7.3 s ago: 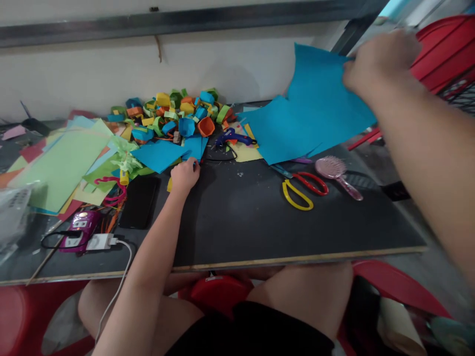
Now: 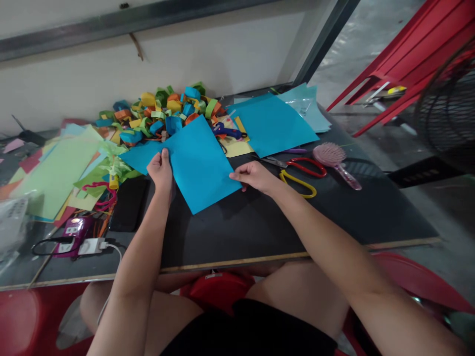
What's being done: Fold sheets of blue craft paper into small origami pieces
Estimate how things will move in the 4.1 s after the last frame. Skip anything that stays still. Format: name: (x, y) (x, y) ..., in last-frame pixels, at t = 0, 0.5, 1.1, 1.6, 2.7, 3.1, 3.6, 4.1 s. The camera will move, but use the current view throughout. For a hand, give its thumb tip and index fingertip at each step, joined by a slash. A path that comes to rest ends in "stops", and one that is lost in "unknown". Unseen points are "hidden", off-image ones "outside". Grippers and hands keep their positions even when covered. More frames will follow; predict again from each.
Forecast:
large blue paper sheet: (201, 165) (201, 164) (210, 149) (211, 153) (197, 145) (201, 149) (205, 152) (211, 154)
left hand: (165, 147)/(160, 168) (165, 147)/(161, 168) (193, 158)/(194, 150) unknown
right hand: (227, 178)/(237, 184) (227, 181)/(236, 183) (241, 158)/(248, 174) (232, 165)/(239, 176) (223, 182)/(228, 192) (224, 176)/(231, 191) (226, 170)/(239, 186) (233, 162)/(245, 177)

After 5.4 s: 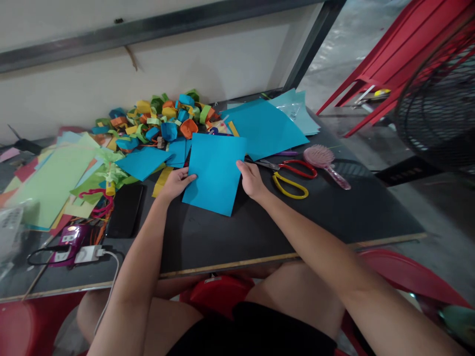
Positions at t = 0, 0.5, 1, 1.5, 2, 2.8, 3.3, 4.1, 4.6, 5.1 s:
large blue paper sheet: (215, 173) (216, 173) (217, 174) (217, 177) (218, 181) (219, 180) (218, 179) (210, 187) (214, 186) (211, 190)
left hand: (199, 176)/(200, 173) (198, 175)/(199, 173) (199, 177)/(199, 176) (200, 182)/(195, 186) (201, 185)/(191, 189) (201, 184)/(192, 187) (201, 183)/(192, 187) (195, 177)/(196, 176) (193, 179)/(195, 173) (185, 173)/(192, 174)
right hand: (238, 160)/(247, 174) (241, 158)/(250, 173) (235, 155)/(251, 170) (242, 153)/(244, 154) (245, 151)/(248, 148) (250, 148)/(248, 153) (253, 147)/(251, 147) (223, 185)/(223, 186) (228, 177)/(224, 176) (232, 168)/(223, 176)

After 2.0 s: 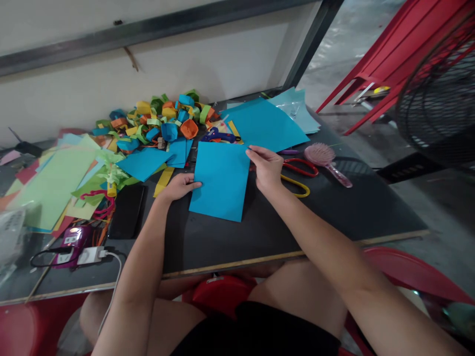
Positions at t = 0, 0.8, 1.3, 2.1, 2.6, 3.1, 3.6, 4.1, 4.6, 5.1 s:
large blue paper sheet: (220, 180) (220, 179) (220, 178) (211, 187) (215, 185) (212, 189) (209, 192) (205, 182) (201, 182) (212, 182)
left hand: (202, 184)/(192, 189) (202, 184)/(194, 187) (202, 183)/(194, 186) (196, 177)/(197, 176) (194, 178)/(196, 173) (187, 173)/(193, 173) (200, 173)/(195, 164) (172, 155)/(191, 159) (163, 157)/(192, 161) (194, 169)/(188, 181)
right hand: (246, 151)/(249, 147) (252, 147)/(249, 152) (254, 146)/(251, 146) (225, 184)/(224, 185) (229, 177)/(225, 176) (233, 168)/(225, 176) (223, 190)/(216, 184) (248, 145)/(221, 161) (236, 180)/(221, 158) (224, 176)/(230, 182)

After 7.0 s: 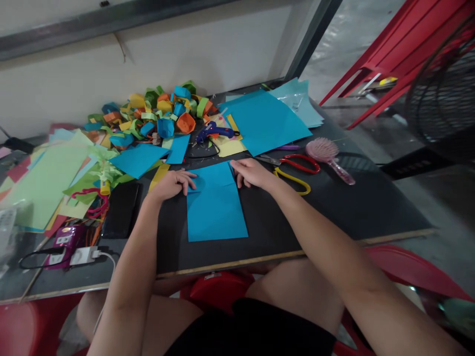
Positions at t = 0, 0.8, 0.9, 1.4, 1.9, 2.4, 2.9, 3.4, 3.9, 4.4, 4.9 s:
large blue paper sheet: (215, 202) (211, 191) (211, 192) (213, 188) (212, 189) (213, 189) (214, 190) stops
left hand: (185, 189)/(185, 197) (192, 165)/(176, 177) (190, 162)/(172, 177) (195, 168)/(175, 177) (193, 166)/(175, 176) (193, 166)/(175, 177) (194, 167)/(174, 177) (195, 167)/(181, 179) (195, 167)/(183, 179) (196, 167)/(182, 179) (201, 179)/(201, 173)
right hand: (227, 164)/(232, 176) (225, 166)/(223, 166) (226, 163)/(226, 169) (228, 162)/(229, 165) (228, 161)/(226, 161) (231, 158)/(227, 160) (232, 156)/(228, 161) (233, 156)/(230, 163) (233, 156)/(229, 162) (223, 173)/(222, 175) (224, 174)/(222, 173)

